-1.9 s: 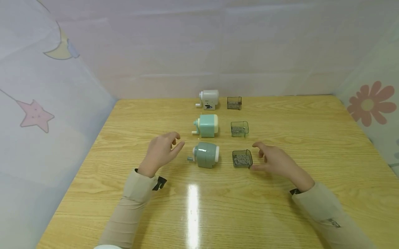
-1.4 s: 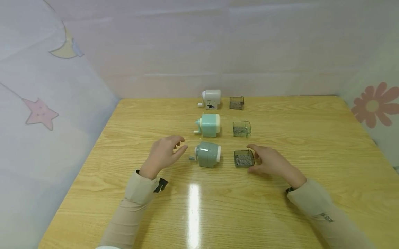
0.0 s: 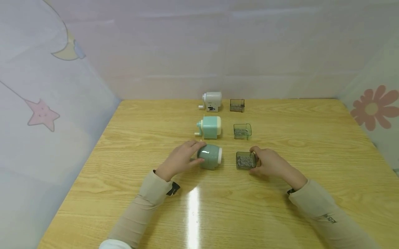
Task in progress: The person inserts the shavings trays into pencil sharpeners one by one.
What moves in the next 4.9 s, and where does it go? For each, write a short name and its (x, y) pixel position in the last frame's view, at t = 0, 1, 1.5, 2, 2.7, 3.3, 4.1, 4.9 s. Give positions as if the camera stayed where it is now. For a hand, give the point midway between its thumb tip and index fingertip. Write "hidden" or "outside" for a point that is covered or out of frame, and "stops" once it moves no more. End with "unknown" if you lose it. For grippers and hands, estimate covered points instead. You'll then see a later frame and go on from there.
smoky gray shavings tray: (246, 160) (240, 161) (237, 161) (233, 161) (230, 161) (229, 162) (228, 162) (225, 162)
right hand: (254, 162) (248, 162) (245, 162) (241, 162) (238, 162) (237, 163) (237, 164) (233, 164)

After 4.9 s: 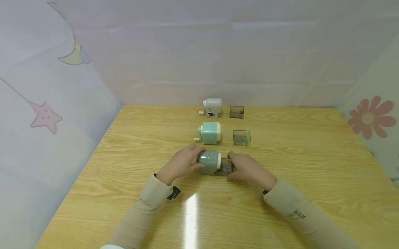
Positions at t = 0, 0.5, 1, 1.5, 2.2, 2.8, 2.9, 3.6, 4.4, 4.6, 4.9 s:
right hand: (232, 169) (231, 168) (230, 168) (229, 169) (225, 168) (224, 169) (224, 168) (222, 168) stops

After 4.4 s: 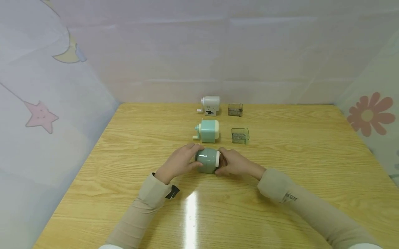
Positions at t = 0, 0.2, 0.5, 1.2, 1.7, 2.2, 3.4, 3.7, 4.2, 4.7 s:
left hand: (207, 158) (207, 158) (208, 158) (203, 150) (200, 151) (194, 148) (190, 145) (193, 140) (197, 131) (203, 125)
right hand: (220, 166) (218, 166) (218, 166) (233, 168) (251, 163) (253, 148) (247, 136) stops

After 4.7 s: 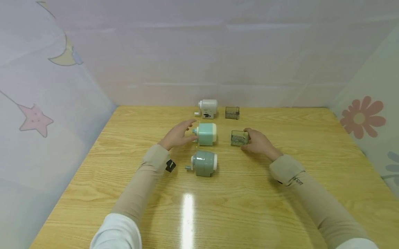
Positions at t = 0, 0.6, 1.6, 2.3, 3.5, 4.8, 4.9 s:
clear green shavings tray: (239, 138) (240, 139) (237, 139) (232, 138) (225, 139) (221, 137) (221, 137)
right hand: (247, 139) (248, 139) (244, 140) (239, 139) (232, 139) (228, 137) (228, 138)

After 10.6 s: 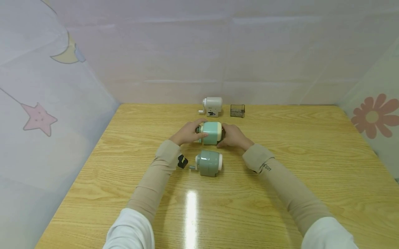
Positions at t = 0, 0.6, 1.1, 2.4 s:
left hand: (212, 128) (212, 128) (213, 128) (201, 123)
right hand: (222, 138) (221, 137) (219, 136) (234, 131)

